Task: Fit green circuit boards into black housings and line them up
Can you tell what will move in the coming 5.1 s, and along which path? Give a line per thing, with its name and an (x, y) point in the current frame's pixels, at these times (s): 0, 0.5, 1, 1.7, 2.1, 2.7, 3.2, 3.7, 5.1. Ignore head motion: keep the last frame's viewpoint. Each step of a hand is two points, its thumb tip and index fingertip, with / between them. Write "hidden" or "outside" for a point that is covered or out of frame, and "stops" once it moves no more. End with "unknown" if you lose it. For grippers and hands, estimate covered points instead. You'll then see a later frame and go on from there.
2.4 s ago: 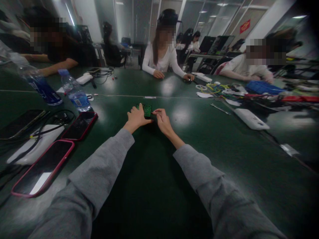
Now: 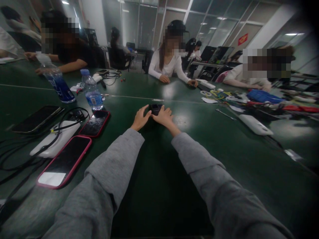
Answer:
black housing: (153, 109) (152, 111) (153, 112) (151, 105) (136, 108) (143, 112) (146, 111) (142, 111) (147, 108)
black housing: (158, 109) (159, 110) (160, 112) (167, 107) (175, 109) (169, 112) (170, 111) stops
left hand: (151, 111)/(149, 105) (153, 115)/(152, 107) (158, 120)/(155, 109) (156, 113)/(153, 100) (140, 116)/(137, 104) (149, 120)/(147, 109) (154, 118)/(153, 113) (144, 120)/(144, 109) (148, 120)/(148, 111)
right hand: (151, 115)/(163, 106) (162, 114)/(161, 109) (161, 115)/(161, 108) (165, 113)/(170, 102) (173, 114)/(178, 105) (164, 117)/(165, 109) (162, 118)/(162, 114) (162, 118)/(164, 114) (173, 111)/(174, 107)

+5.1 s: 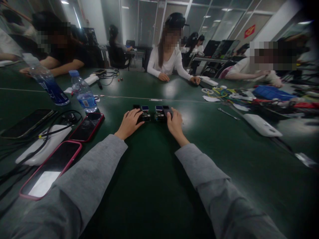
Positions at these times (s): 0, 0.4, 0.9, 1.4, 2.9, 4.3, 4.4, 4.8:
black housing: (167, 112) (166, 111) (166, 111) (166, 111) (169, 111) (273, 161) (288, 168) (288, 168)
left hand: (143, 122)/(143, 112) (144, 123)/(144, 114) (143, 121)/(146, 115) (129, 111)/(132, 106) (127, 117)/(128, 112) stops
right hand: (169, 112)/(171, 107) (158, 118)/(159, 111) (155, 120)/(154, 115) (170, 111)/(171, 108) (175, 112)/(173, 110) unknown

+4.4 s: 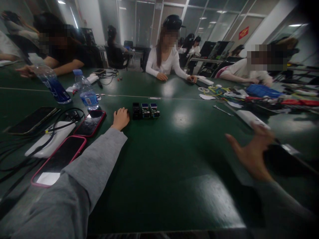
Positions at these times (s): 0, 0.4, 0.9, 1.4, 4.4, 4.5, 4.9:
black housing: (280, 157) (280, 157) (280, 157) (280, 157) hidden (201, 123) (157, 110)
green circuit board: (155, 111) (154, 111) (157, 110) (157, 110) hidden (203, 119) (158, 106)
right hand: (216, 135)/(226, 121) (153, 117)/(153, 110) (160, 113)/(158, 111) (161, 112)/(162, 110) unknown

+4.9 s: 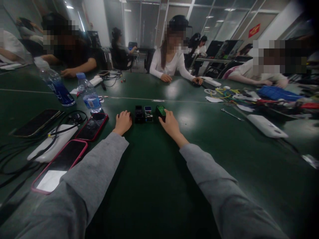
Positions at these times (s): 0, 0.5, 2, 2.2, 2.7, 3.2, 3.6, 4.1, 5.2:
black housing: (160, 114) (160, 113) (160, 114) (160, 114) (160, 114) (160, 114) (160, 114) (160, 113) (184, 115)
green circuit board: (161, 110) (161, 110) (160, 110) (160, 110) (160, 110) (160, 110) (160, 110) (160, 110) (186, 112)
right hand: (160, 117)/(164, 110) (159, 120)/(159, 110) (158, 120)/(158, 111) (157, 120)/(157, 111) (153, 120)/(151, 112) (152, 122)/(145, 116) (149, 123)/(145, 113) (158, 119)/(156, 112) (151, 123)/(149, 112)

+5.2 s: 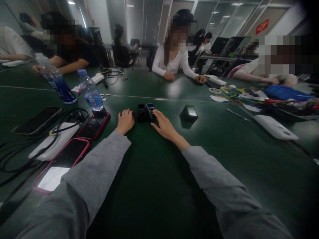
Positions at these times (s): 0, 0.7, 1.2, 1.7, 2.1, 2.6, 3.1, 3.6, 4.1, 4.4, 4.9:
green circuit board: (151, 112) (156, 114) (156, 113) (157, 113) (157, 112) (157, 112) (158, 112) (158, 113) (161, 113) (160, 113) (158, 112)
left hand: (132, 116)/(133, 112) (138, 117)/(140, 112) (139, 118)/(143, 108) (137, 117)/(136, 107) (137, 117)/(136, 112) stops
right hand: (154, 123)/(152, 111) (155, 121)/(155, 116) (155, 121)/(155, 115) (155, 121)/(156, 115) (156, 121)/(158, 116) (158, 120)/(159, 113) (160, 118)/(161, 112) (158, 119)/(161, 114) (157, 118)/(162, 115) (158, 119)/(162, 115) (160, 118)/(163, 113)

